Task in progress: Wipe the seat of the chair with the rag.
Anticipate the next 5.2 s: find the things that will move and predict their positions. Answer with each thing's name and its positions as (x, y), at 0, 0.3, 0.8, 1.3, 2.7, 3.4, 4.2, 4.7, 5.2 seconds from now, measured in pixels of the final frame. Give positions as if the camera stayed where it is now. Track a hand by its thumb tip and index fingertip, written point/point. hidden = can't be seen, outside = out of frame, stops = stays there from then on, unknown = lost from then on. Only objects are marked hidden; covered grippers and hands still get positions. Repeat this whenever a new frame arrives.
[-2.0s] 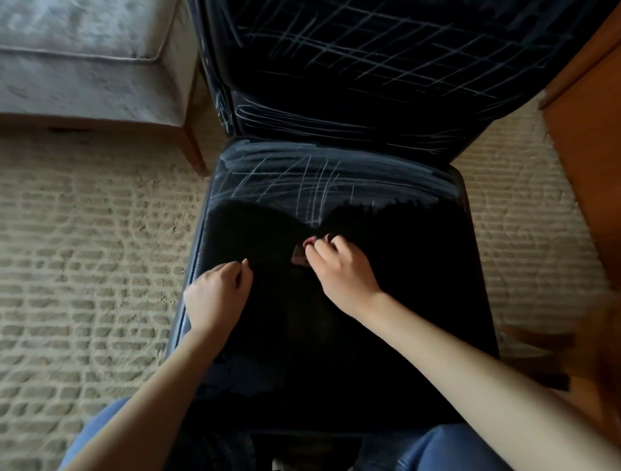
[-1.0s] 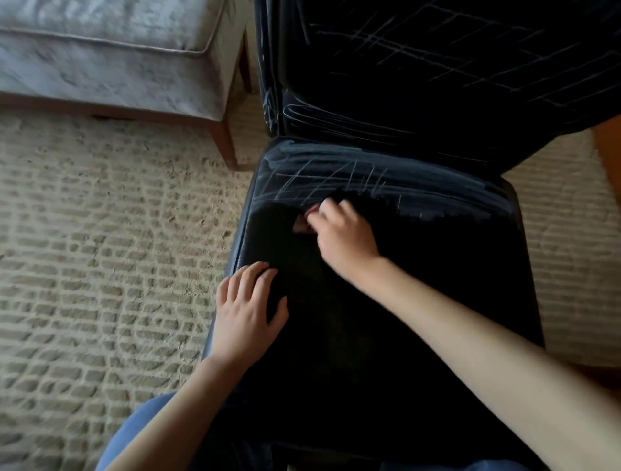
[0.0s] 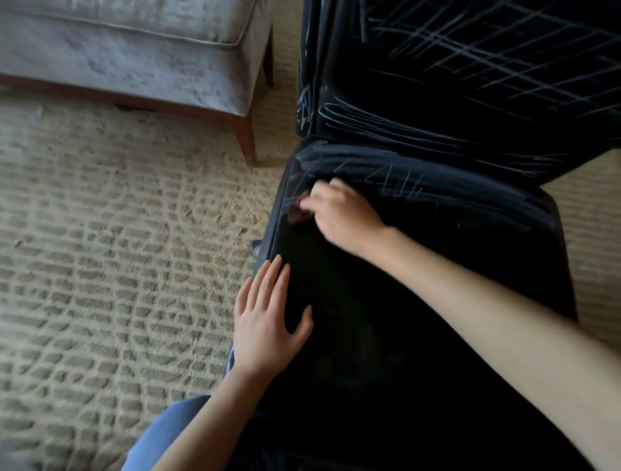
small brown rag with red trim: (301, 208) (300, 180) (274, 201) (282, 198) (323, 168) (401, 205) (517, 216) (536, 235) (506, 277)
left hand: (305, 303)/(284, 266) (297, 300)/(284, 266) (294, 300)/(286, 266) (294, 303)/(286, 267) (317, 245)/(309, 222) (317, 245)/(308, 221) (317, 246)/(309, 220) (319, 239)/(312, 213) (429, 261)/(417, 228)
right hand: (320, 202)/(308, 207) (316, 171)/(297, 171) (290, 184)/(278, 186) (309, 194)/(296, 195) (337, 180)/(337, 170) (413, 215)/(415, 212) (532, 232)/(528, 223) (564, 252)/(546, 232) (541, 287)/(516, 273)

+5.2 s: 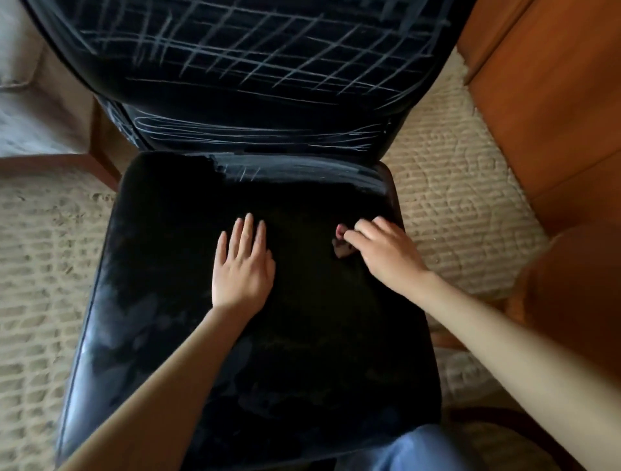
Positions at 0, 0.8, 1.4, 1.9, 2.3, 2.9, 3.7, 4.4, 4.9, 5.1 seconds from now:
small brown rag with red trim: (343, 242) (363, 165) (348, 166) (321, 197) (306, 172) (286, 163) (277, 166) (313, 162) (235, 162) (262, 151)
left hand: (265, 250)/(254, 222) (260, 251)/(252, 223) (260, 251)/(252, 223) (259, 251)/(253, 224) (259, 251)/(253, 224) (259, 250)/(253, 223) (260, 251)/(254, 225) (244, 240)/(239, 212) (143, 254)/(136, 252) (139, 256)/(137, 251)
right hand: (369, 242)/(352, 235) (381, 168)/(366, 160) (366, 164)/(351, 157) (341, 192)/(330, 191) (315, 167)/(316, 166) (293, 169)/(291, 161) (292, 170)/(292, 167) (320, 165)/(323, 164) (248, 166)/(249, 166) (271, 156)/(274, 155)

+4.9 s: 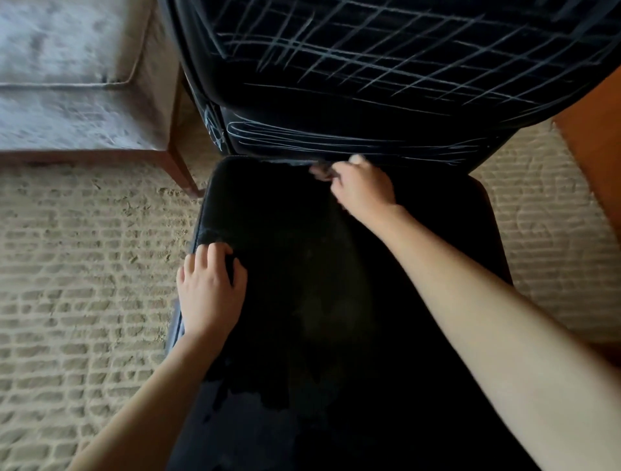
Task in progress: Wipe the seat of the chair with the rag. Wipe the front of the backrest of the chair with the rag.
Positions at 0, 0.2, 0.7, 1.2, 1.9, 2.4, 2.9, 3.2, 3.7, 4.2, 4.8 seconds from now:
small brown rag with red trim: (325, 172) (352, 162) (334, 161) (255, 158) (333, 244) (270, 446) (403, 286) (271, 396) (466, 349) outside hidden
left hand: (233, 262)/(225, 258) (231, 264)/(226, 258) (227, 264)/(226, 258) (228, 267)/(227, 260) (204, 297)/(212, 287) (240, 329)/(242, 294) (276, 373)/(270, 311) (263, 363)/(266, 311) (460, 295)/(449, 263) outside unknown
right hand: (340, 177)/(338, 177) (363, 168)/(363, 166) (346, 163)/(345, 163) (266, 164)/(263, 159) (345, 263)/(340, 247) (311, 430)/(270, 429) (414, 307)/(409, 293) (313, 425)/(289, 409) (501, 291)/(471, 321) outside unknown

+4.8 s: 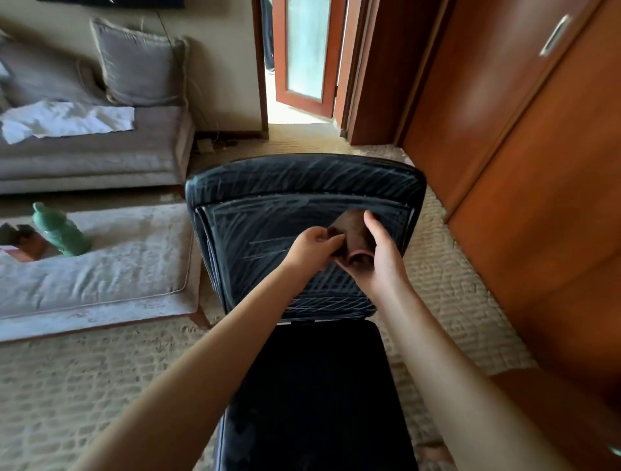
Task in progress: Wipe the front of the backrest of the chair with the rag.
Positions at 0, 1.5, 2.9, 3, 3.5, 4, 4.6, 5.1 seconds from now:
small brown rag with red trim: (353, 238) (401, 159) (257, 153) (246, 154) (212, 166) (186, 170) (175, 179) (195, 177)
left hand: (343, 236)/(335, 245) (315, 157)/(303, 159) (246, 156)/(248, 159) (227, 155)/(228, 151) (169, 187)/(169, 184) (174, 189)/(178, 187) (155, 195)/(175, 181) (165, 193)/(187, 179)
right hand: (360, 215)/(347, 220) (412, 165)/(404, 158) (272, 164)/(269, 160) (261, 166)/(257, 162) (225, 183)/(218, 172) (199, 181)/(194, 174) (186, 179)/(184, 181) (205, 174)/(206, 182)

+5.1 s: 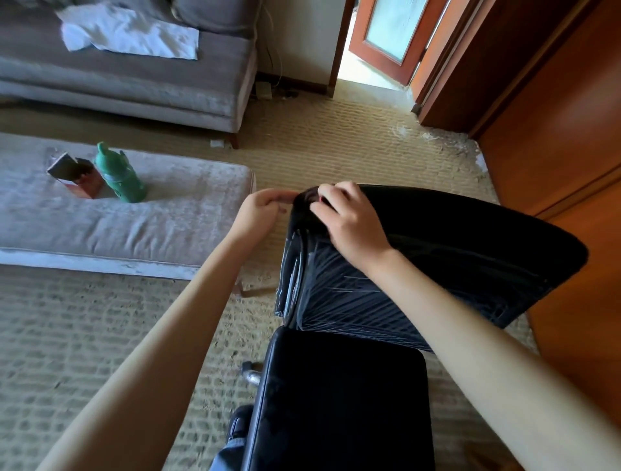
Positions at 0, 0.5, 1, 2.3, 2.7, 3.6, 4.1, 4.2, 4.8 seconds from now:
small brown rag with red trim: (314, 199) (360, 210) (437, 196) (499, 228) (504, 257) (549, 283) (554, 281) (555, 281) (444, 244)
left hand: (273, 208)/(298, 193) (280, 203)/(303, 192) (288, 195)/(306, 192) (343, 191)/(314, 188) (337, 191)/(307, 188) (462, 210)/(460, 192) (455, 204)/(462, 184) (447, 200)/(460, 183) (412, 199)/(405, 178)
right hand: (328, 200)/(325, 207) (374, 211)/(366, 219) (449, 211)/(439, 197) (502, 244)/(500, 228) (519, 263)/(505, 258) (564, 296)/(558, 282) (564, 293)/(563, 281) (563, 293)/(561, 280) (458, 248)/(458, 251)

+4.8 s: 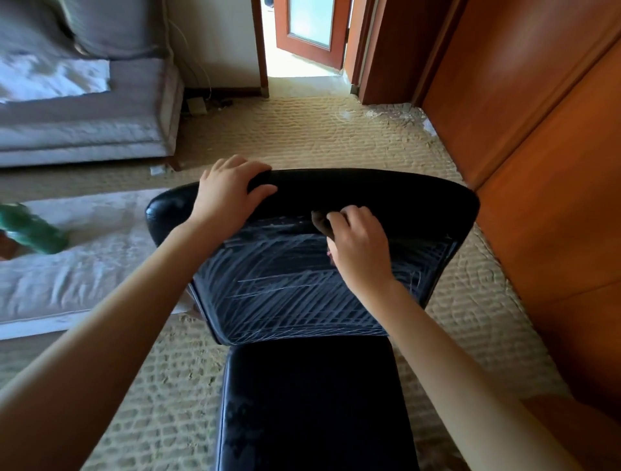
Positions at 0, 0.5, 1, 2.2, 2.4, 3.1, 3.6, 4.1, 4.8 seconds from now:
small brown rag with red trim: (323, 224) (313, 226) (276, 220) (183, 280) (183, 276) (222, 261) (243, 258) (272, 244) (302, 284)
left hand: (272, 184)/(265, 164) (274, 179)/(271, 161) (268, 178)/(267, 158) (152, 210)/(156, 207) (156, 208)/(160, 205) (156, 207)/(161, 205) (159, 205)/(162, 202) (161, 205)/(165, 201) (228, 203)/(226, 174)
right hand: (339, 225)/(339, 229) (331, 239)/(329, 228) (281, 227)/(283, 237) (192, 271)/(193, 277) (192, 269)/(197, 274) (233, 245)/(234, 250) (254, 243)/(254, 251) (289, 234)/(281, 236) (319, 283)/(310, 284)

